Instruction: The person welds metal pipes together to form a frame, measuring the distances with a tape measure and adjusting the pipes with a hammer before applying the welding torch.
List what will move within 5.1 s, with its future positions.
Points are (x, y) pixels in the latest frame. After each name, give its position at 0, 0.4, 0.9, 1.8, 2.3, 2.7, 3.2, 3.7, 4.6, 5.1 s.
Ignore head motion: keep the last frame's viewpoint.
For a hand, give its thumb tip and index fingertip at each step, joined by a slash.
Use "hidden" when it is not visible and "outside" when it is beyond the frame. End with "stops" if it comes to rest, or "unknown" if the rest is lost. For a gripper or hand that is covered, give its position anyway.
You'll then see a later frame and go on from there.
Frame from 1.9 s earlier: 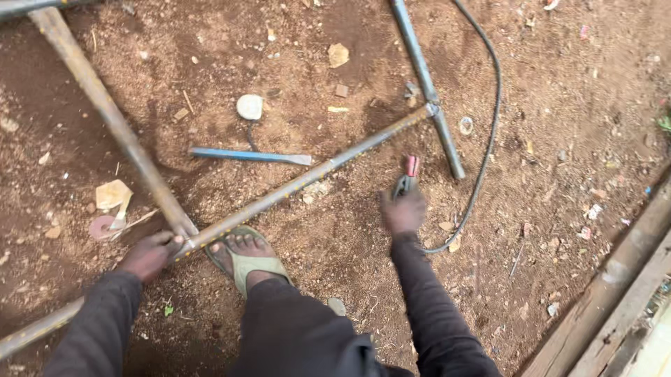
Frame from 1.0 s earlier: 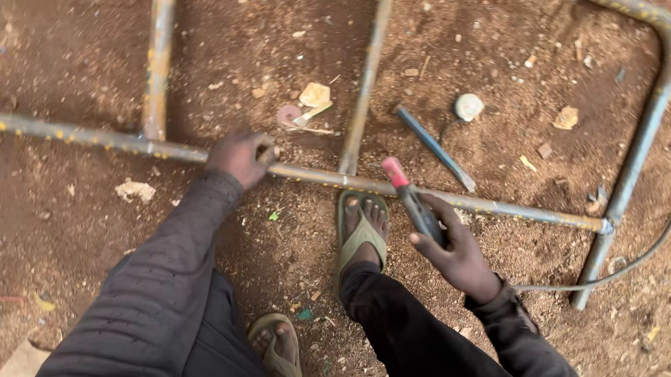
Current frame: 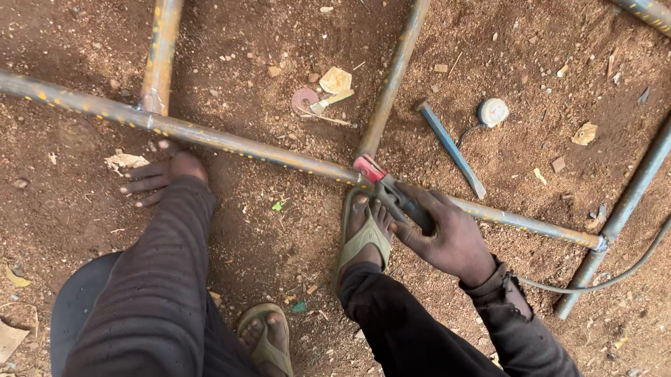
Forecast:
left hand: (157, 143)/(124, 177) (162, 141)/(145, 178) (156, 134)/(121, 169) (154, 133)/(120, 172) (158, 130)/(124, 170) (161, 131)/(125, 170) (157, 134)/(122, 174) (164, 125)/(138, 167) (167, 133)/(155, 160) (165, 128)/(154, 159)

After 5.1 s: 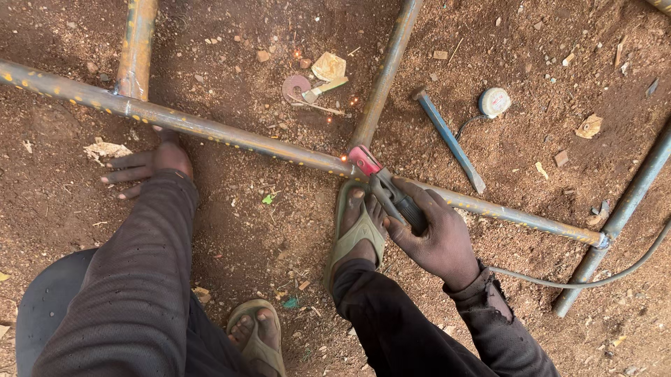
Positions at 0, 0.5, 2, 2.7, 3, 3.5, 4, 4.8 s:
red-tipped welding electrode holder: (388, 191) (392, 195) (494, 194) (549, 274) (557, 259) hidden hidden hidden
blue metal chisel: (450, 141) (450, 141) (450, 141) (450, 141) (458, 137) (499, 122) outside outside
short rusty metal crossbar pipe: (395, 50) (395, 50) (395, 50) (395, 50) (395, 50) (403, 35) stops
left hand: (159, 125)/(150, 157) (155, 122)/(119, 167) (158, 137)/(146, 159) (148, 140)/(149, 150) (172, 145)/(179, 148) (399, 61)/(373, 60) (404, 54)/(377, 50) (404, 55)/(375, 55)
right hand: (387, 226)/(398, 181) (385, 223)/(396, 182) (507, 217)/(499, 197) (539, 263)/(514, 260) (454, 165)/(468, 150) (486, 145)/(477, 147) outside (487, 9)/(487, 3)

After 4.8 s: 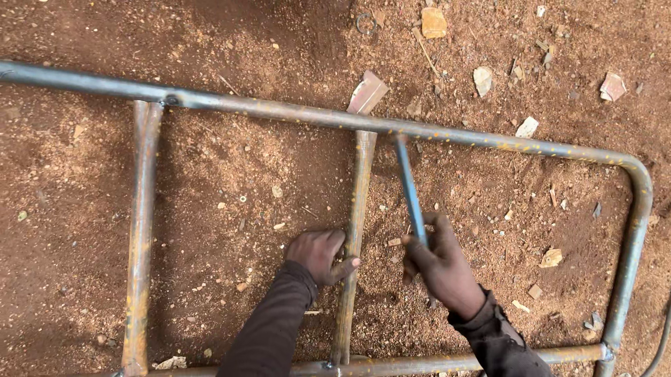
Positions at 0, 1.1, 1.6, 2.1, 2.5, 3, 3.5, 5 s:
blue metal chisel: (415, 207) (416, 239) stops
round blue and white tape measure: hidden (453, 269) (442, 282) (475, 327) (389, 376) (294, 367) (406, 238) (416, 156)
short rusty metal crossbar pipe: (353, 246) (347, 252) (343, 256) (348, 276) stops
left hand: (359, 259)/(339, 249) (350, 261)/(334, 254) (345, 266)/(332, 257) (346, 268)/(336, 261) (411, 276)/(402, 260) (304, 309)/(306, 303) (48, 100)/(77, 105) (106, 109)/(109, 118)
right hand: (407, 240)/(407, 229) (439, 262)/(457, 242) (432, 281)/(443, 270) (467, 313)/(472, 294) (378, 344)/(406, 254) (297, 359)/(296, 310) (393, 212)/(400, 206) (367, 151)/(407, 150)

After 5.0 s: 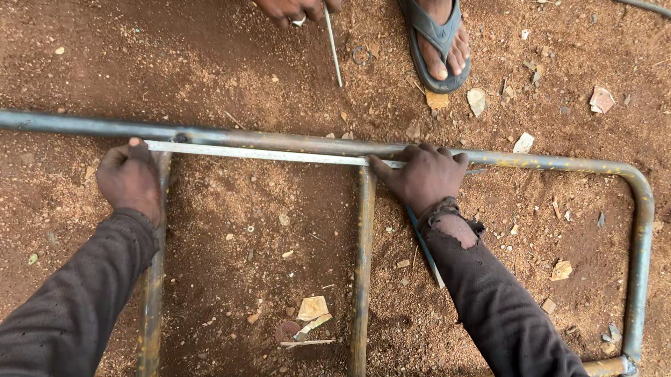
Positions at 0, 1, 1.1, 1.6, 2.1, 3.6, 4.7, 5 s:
blue metal chisel: (426, 249) (426, 249) (426, 249) (426, 249) (426, 249) (396, 256) (451, 218) (451, 218)
round blue and white tape measure: (411, 165) (401, 166) (401, 166) (400, 164) (355, 269) hidden (403, 288) (398, 275)
left hand: (139, 144)/(142, 151) (134, 142)/(143, 156) (133, 142)/(142, 154) (136, 142)/(143, 154) (107, 137)/(119, 143) (102, 127)/(132, 140) (118, 137)/(120, 150) (303, 252)/(305, 245)
right hand: (369, 164)/(403, 162) (369, 163)/(401, 163) (369, 163)/(401, 163) (369, 162)/(402, 163) (342, 271)/(348, 269) (389, 256)/(383, 257) (391, 300)/(400, 260) (399, 256)/(394, 262)

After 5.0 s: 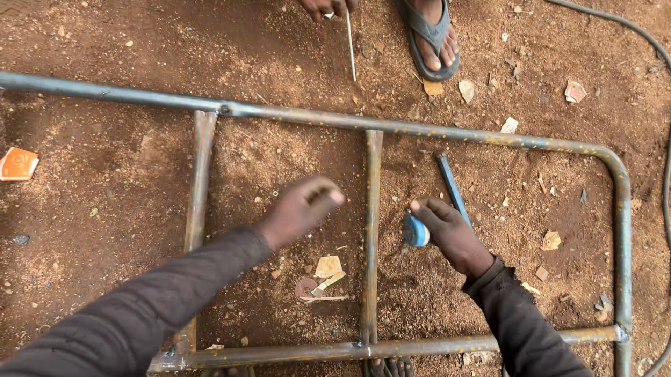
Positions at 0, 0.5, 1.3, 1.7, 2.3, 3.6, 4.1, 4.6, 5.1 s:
round blue and white tape measure: (415, 230) (363, 226) (381, 146) (390, 142) (389, 144) (390, 147) (376, 174) (325, 228) (282, 227)
left hand: (340, 201)/(340, 198) (356, 237)/(358, 224) (199, 129)/(198, 129) (191, 135)/(194, 141) (190, 146)/(196, 151) (189, 143)/(198, 152) (178, 135)/(185, 139) (155, 115)/(172, 121) (181, 111)/(189, 119)
right hand: (416, 212)/(411, 222) (355, 219)/(361, 196) (372, 146)/(383, 153) (378, 143)/(390, 149) (368, 146)/(385, 147) (369, 148)/(382, 151) (356, 170)/(365, 172) (315, 229)/(331, 229) (383, 201)/(386, 191)

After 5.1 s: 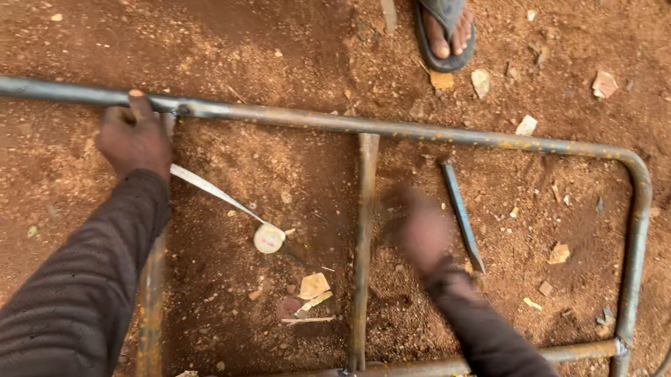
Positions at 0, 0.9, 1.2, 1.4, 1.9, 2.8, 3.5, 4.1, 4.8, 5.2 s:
blue metal chisel: (462, 216) (365, 232) (345, 248) (392, 212) (425, 231) stops
round blue and white tape measure: (268, 239) (211, 182) (205, 189) (210, 177) (208, 182) (210, 183) (292, 247) outside (467, 261) (310, 242)
left hand: (140, 98)/(151, 109) (134, 101)/(142, 119) (137, 99)/(150, 114) (135, 101)/(148, 117) (138, 97)/(158, 124) (148, 101)/(168, 133) (154, 123)/(166, 137) (165, 127)/(176, 140) (177, 159)/(180, 167) (277, 242)/(275, 239)
right hand: (385, 214)/(389, 202) (348, 226)/(342, 232) (338, 234)/(336, 242) (392, 235)/(392, 227) (384, 186)/(386, 186) (281, 199)/(289, 169) (290, 272)/(305, 248) outside (470, 271)/(470, 264) (305, 257)/(311, 233)

